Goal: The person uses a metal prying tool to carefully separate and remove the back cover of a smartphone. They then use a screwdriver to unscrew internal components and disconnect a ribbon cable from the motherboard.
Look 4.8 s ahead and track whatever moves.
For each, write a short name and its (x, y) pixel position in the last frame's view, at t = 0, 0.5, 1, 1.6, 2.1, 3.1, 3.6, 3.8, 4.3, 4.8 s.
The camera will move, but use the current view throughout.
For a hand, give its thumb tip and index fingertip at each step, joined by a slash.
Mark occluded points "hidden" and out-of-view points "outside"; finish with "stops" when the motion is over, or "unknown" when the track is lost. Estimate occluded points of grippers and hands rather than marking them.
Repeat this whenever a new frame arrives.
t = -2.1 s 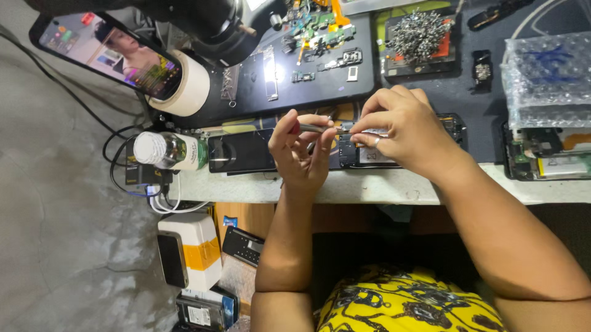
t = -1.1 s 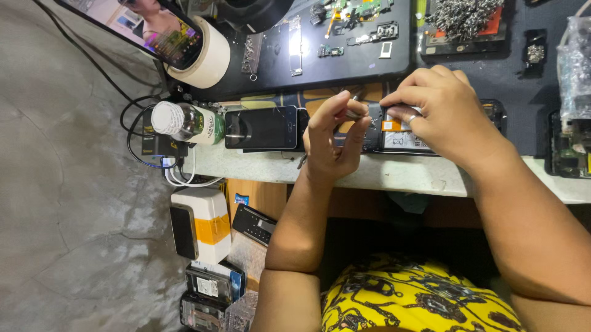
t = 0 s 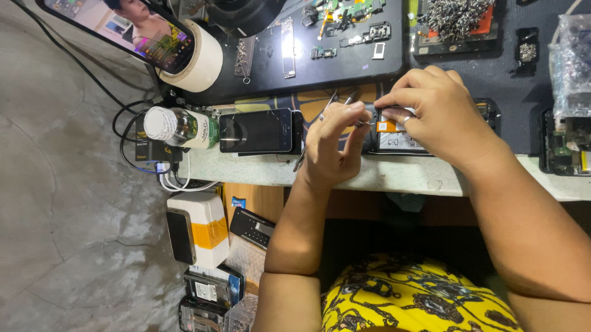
red-capped precision screwdriver: (363, 119) (356, 117) (360, 119) (360, 116) (369, 122) (357, 116) (357, 117) (359, 117) (348, 112) (335, 111)
left hand: (367, 122)/(357, 105) (369, 118)/(350, 101) (369, 121)/(358, 100) (365, 123)/(354, 102) (389, 124)/(365, 103) (368, 119)/(351, 96) (362, 116)/(353, 96) (369, 119)/(355, 98) (364, 114)/(336, 94) (353, 118)/(312, 95)
right hand: (388, 116)/(381, 106) (389, 116)/(382, 107) (387, 115)/(383, 107) (387, 114)/(383, 104) (389, 114)/(382, 106) (382, 126)/(381, 106) stops

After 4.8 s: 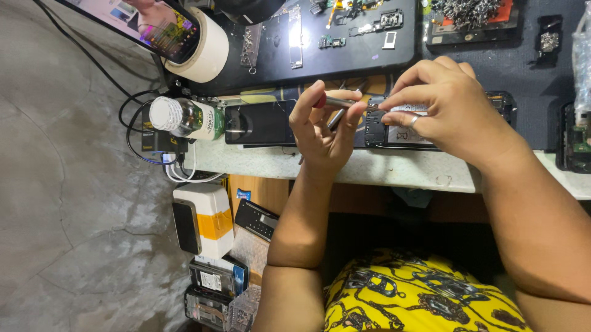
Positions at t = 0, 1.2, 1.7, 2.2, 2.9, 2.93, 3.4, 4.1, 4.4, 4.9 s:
red-capped precision screwdriver: (342, 103) (356, 105) (331, 104) (349, 109) (362, 108) (364, 107) (364, 99) (359, 101) (356, 101) (367, 101)
left hand: (360, 111)/(319, 87) (370, 113)/(338, 87) (343, 108)/(305, 88) (360, 110)/(336, 93) (371, 108)/(357, 89) (370, 109)/(358, 89) (371, 100)/(358, 78) (362, 109)/(346, 85) (379, 100)/(343, 75) (368, 105)/(360, 82)
right hand: (388, 125)/(387, 108) (387, 115)/(383, 105) (399, 162)/(385, 99) (397, 149)/(392, 83) stops

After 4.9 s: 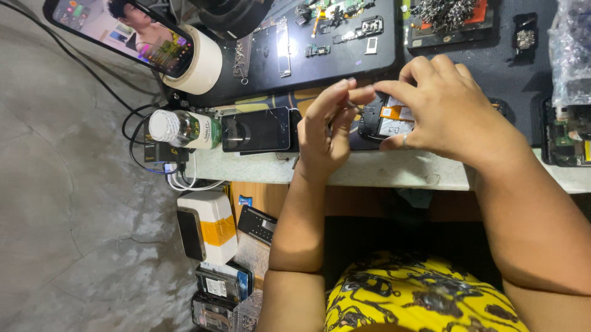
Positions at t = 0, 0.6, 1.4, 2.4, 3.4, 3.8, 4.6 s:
red-capped precision screwdriver: (351, 103) (344, 104) (347, 108) (331, 103) (331, 108) (336, 113) (346, 115)
left hand: (353, 107)/(341, 86) (358, 109)/(333, 85) (349, 107)/(334, 90) (347, 109)/(306, 87) (342, 109)/(311, 89) (347, 112)/(319, 94) (353, 120)/(333, 99)
right hand: (386, 150)/(380, 88) (385, 150)/(378, 87) (390, 107)/(372, 81) (373, 122)/(374, 108) (382, 149)/(370, 99) (383, 141)/(375, 91) (382, 140)/(377, 90)

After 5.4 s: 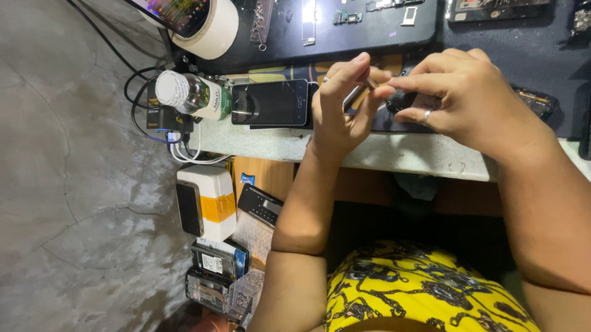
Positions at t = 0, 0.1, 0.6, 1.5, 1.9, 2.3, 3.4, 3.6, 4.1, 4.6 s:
red-capped precision screwdriver: (371, 84) (376, 83) (391, 89) (386, 87) (388, 86) (386, 86) (383, 92) (387, 88) (384, 88) (379, 91)
left hand: (389, 89)/(362, 60) (379, 88)/(365, 60) (393, 91)/(382, 68) (401, 91)/(379, 68) (397, 93)/(382, 70) (400, 91)/(378, 69) (408, 95)/(374, 68) (395, 93)/(379, 68) (389, 86)/(376, 66) (400, 91)/(374, 65)
right hand: (404, 120)/(398, 89) (404, 117)/(398, 93) (397, 113)/(391, 92) (399, 115)/(398, 93) (398, 108)/(397, 92) (398, 110)/(400, 92) (404, 113)/(398, 88) (409, 110)/(401, 87) stops

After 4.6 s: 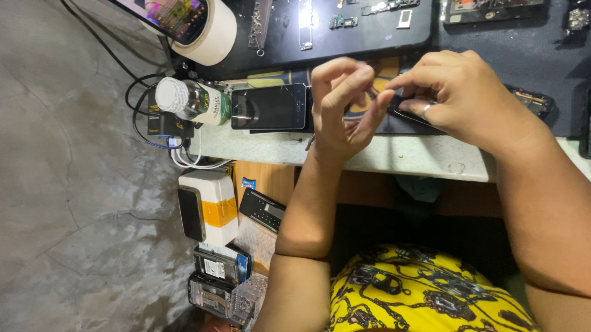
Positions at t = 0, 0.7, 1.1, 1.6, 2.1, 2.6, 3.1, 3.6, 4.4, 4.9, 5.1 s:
red-capped precision screwdriver: (372, 91) (352, 83) (365, 83) (378, 90) (391, 90) (395, 89) (399, 91) (409, 85) (404, 87) (403, 81) (401, 80)
opened smartphone with exposed battery: (467, 103) (467, 102) (467, 101) (468, 104) (469, 103) (469, 102) (471, 102) (475, 97) stops
left hand: (393, 91)/(366, 66) (367, 86)/(324, 65) (379, 89)/(345, 64) (392, 94)/(366, 74) (401, 95)/(385, 76) (408, 95)/(388, 71) (422, 98)/(395, 71) (405, 98)/(401, 82) (421, 84)/(402, 64) (411, 90)/(398, 66) (409, 88)/(396, 66)
right hand: (402, 107)/(392, 87) (398, 105)/(399, 94) (399, 97)/(393, 89) (416, 76)/(403, 65) (414, 77)/(403, 65) (414, 78)/(402, 67) (413, 81)/(404, 69) (412, 73)/(406, 62) (410, 74)/(398, 64) (404, 68)/(397, 61) (403, 70)/(394, 59)

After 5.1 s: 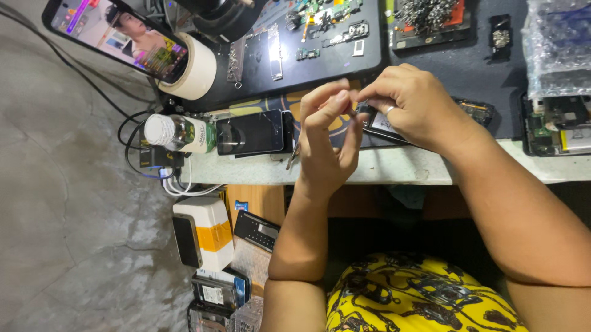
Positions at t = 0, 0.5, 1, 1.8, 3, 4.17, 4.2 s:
red-capped precision screwdriver: (350, 108) (346, 113) (349, 113) (334, 108) (320, 107) stops
opened smartphone with exposed battery: (422, 116) (422, 117) (422, 117) (423, 123) (416, 122) (396, 101) (396, 101)
left hand: (361, 113)/(341, 97) (368, 115)/(334, 93) (367, 116)/(336, 95) (347, 110)/(316, 93) (337, 112)/(296, 97) (313, 125)/(307, 116) (313, 124)/(307, 116)
right hand: (354, 97)/(345, 89) (360, 100)/(352, 91) (362, 99)/(352, 91) (369, 104)/(361, 95) (359, 108)/(357, 104) (381, 105)/(390, 70) (378, 118)/(391, 76)

